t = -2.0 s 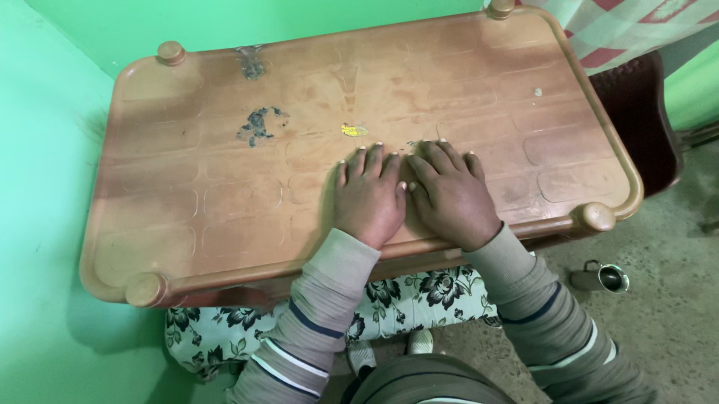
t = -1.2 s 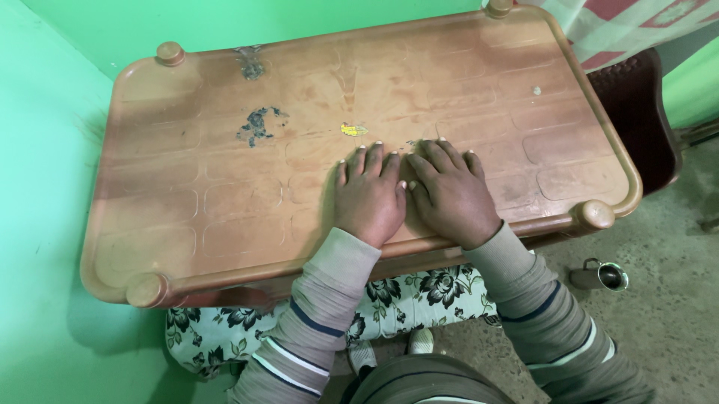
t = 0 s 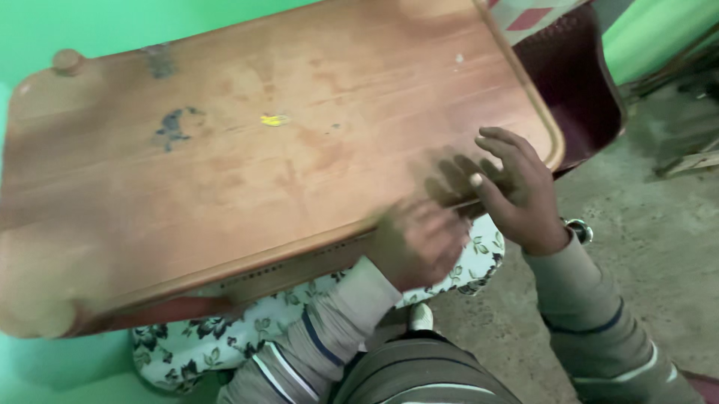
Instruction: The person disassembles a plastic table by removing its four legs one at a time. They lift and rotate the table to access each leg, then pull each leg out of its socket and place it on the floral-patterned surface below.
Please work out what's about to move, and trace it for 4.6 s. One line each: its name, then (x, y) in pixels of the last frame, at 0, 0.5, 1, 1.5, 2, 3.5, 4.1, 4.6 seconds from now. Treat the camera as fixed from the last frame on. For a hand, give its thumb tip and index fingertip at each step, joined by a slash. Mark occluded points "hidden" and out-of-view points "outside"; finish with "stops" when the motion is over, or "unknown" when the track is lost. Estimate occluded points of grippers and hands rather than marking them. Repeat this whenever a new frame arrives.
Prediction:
brown plastic table: (279, 146) (279, 146) (292, 156) (290, 158) (289, 164) (277, 156) (286, 158) (285, 157)
left hand: (462, 239)/(460, 227) (505, 232)/(499, 225) (508, 231)/(504, 216) (514, 230)/(506, 215) (515, 228)/(497, 206) (454, 229)/(458, 218) (488, 227)/(484, 211) (485, 224)/(479, 207)
right hand: (477, 176)/(481, 142) (566, 207)/(577, 185) (577, 176)/(545, 175) (563, 180)/(539, 187) (552, 185)/(529, 196) (463, 225)/(512, 191) (478, 213)/(515, 192) (475, 211)/(483, 205)

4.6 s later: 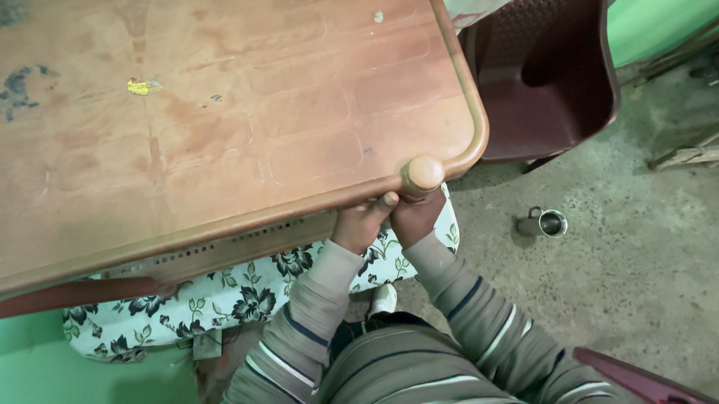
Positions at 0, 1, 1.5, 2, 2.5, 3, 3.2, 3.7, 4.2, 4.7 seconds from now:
brown plastic table: (174, 114) (158, 105) (155, 106) (155, 107) (155, 110) (177, 106) (198, 104) (195, 97) (169, 106) (160, 96)
left hand: (394, 198)/(395, 180) (386, 182)/(390, 165) (385, 183)/(389, 164) (389, 180)/(392, 163) (387, 185)/(392, 167) (343, 194)/(347, 190) (309, 202)/(322, 196) (218, 215)/(237, 199) (154, 229)/(188, 215) (140, 220)/(170, 214)
right hand: (390, 185)/(398, 179) (381, 198)/(386, 173) (375, 195)/(380, 170) (377, 197)/(380, 174) (390, 211)/(424, 163) (349, 229)/(348, 218) (333, 203)/(330, 197) (260, 196)/(256, 203) (199, 211)/(205, 214) (176, 209)/(178, 220)

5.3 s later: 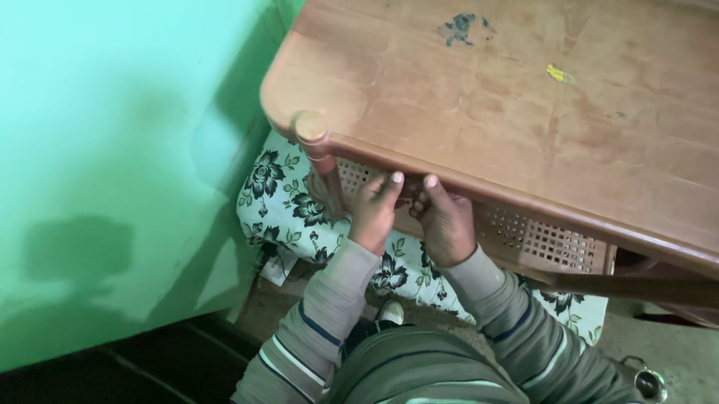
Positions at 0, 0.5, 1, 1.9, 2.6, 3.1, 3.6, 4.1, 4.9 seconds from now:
brown plastic table: (528, 107) (498, 89) (481, 87) (476, 79) (448, 67) (451, 70) (459, 74) (463, 78) (478, 97)
left hand: (397, 176)/(410, 178) (323, 160)/(332, 167) (299, 158)/(310, 134) (347, 162)/(344, 151) (323, 146)/(325, 126) (314, 144)/(329, 135) (305, 139)/(328, 145) (303, 140)/(324, 141) (349, 214)/(342, 218)
right hand: (432, 180)/(422, 174) (373, 161)/(370, 165) (359, 154)/(349, 161) (358, 140)/(346, 139) (343, 122)/(335, 124) (345, 125)/(334, 132) (349, 126)/(337, 132) (352, 130)/(338, 135) (367, 175)/(355, 173)

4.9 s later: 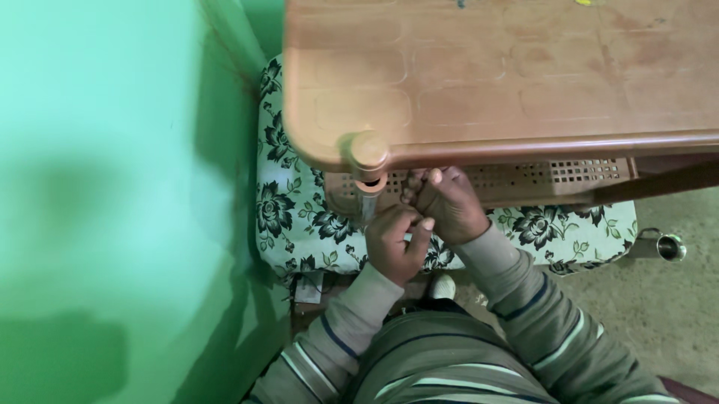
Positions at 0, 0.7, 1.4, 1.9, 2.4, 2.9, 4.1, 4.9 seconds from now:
brown plastic table: (550, 56) (580, 69) (582, 74) (547, 59) (627, 62) (690, 69) (673, 42) (695, 36)
left hand: (431, 220)/(420, 224) (529, 194)/(527, 202) (642, 202)/(640, 207) (686, 201)/(675, 212) outside outside outside (673, 215)/(671, 212)
right hand: (438, 173)/(417, 174) (577, 187)/(562, 189) outside/(696, 190) outside outside outside outside outside

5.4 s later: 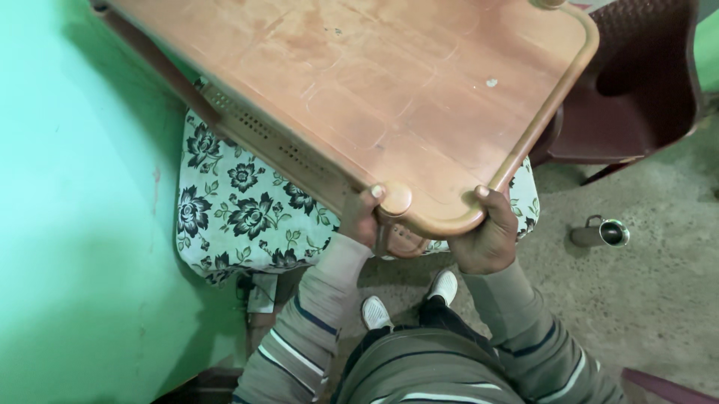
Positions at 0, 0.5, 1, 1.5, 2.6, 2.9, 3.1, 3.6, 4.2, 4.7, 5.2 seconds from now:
brown plastic table: (331, 45) (325, 39) (323, 40) (316, 49) (323, 45) (307, 36) (301, 32) (299, 42) (330, 47) (368, 60) (362, 64)
left hand: (378, 190)/(390, 186) (370, 194)/(392, 185) (438, 257)/(425, 241) (409, 226)/(372, 193) (361, 236)/(346, 189) (309, 229)/(304, 178) (270, 220)/(273, 168) (219, 200)/(237, 156) (339, 203)/(339, 187) (402, 191)/(401, 176) (383, 194)/(372, 171)
right hand: (478, 194)/(485, 150) (480, 190)/(480, 150) (511, 141)/(494, 147) (525, 67)/(497, 64) (512, 111)/(490, 78) (481, 128)/(468, 95) (447, 145)/(434, 114) (401, 172)/(401, 152) (420, 169)/(418, 148) (464, 185)/(435, 170) (521, 170)/(478, 144)

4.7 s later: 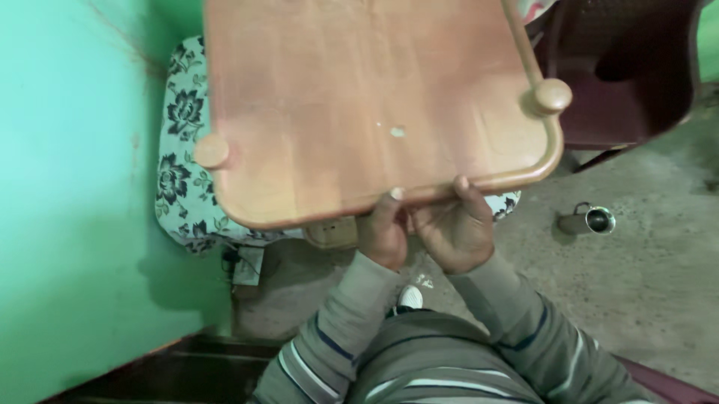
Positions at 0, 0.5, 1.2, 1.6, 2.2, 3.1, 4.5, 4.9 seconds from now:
brown plastic table: (365, 47) (360, 52) (324, 37) (331, 43) (319, 45) (295, 52) (289, 70) (282, 75)
left hand: (397, 190)/(395, 173) (377, 192)/(366, 167) (334, 196)/(338, 174) (325, 195)/(330, 176) (280, 179)/(277, 137) (304, 188)/(301, 170) (427, 249)/(409, 203) (432, 206)/(423, 167)
right hand: (464, 187)/(432, 169) (526, 174)/(478, 143) (472, 171)/(455, 132) (465, 183)/(453, 143) (425, 203)/(410, 167) (395, 219)/(373, 195) (428, 185)/(408, 133) (434, 190)/(402, 142)

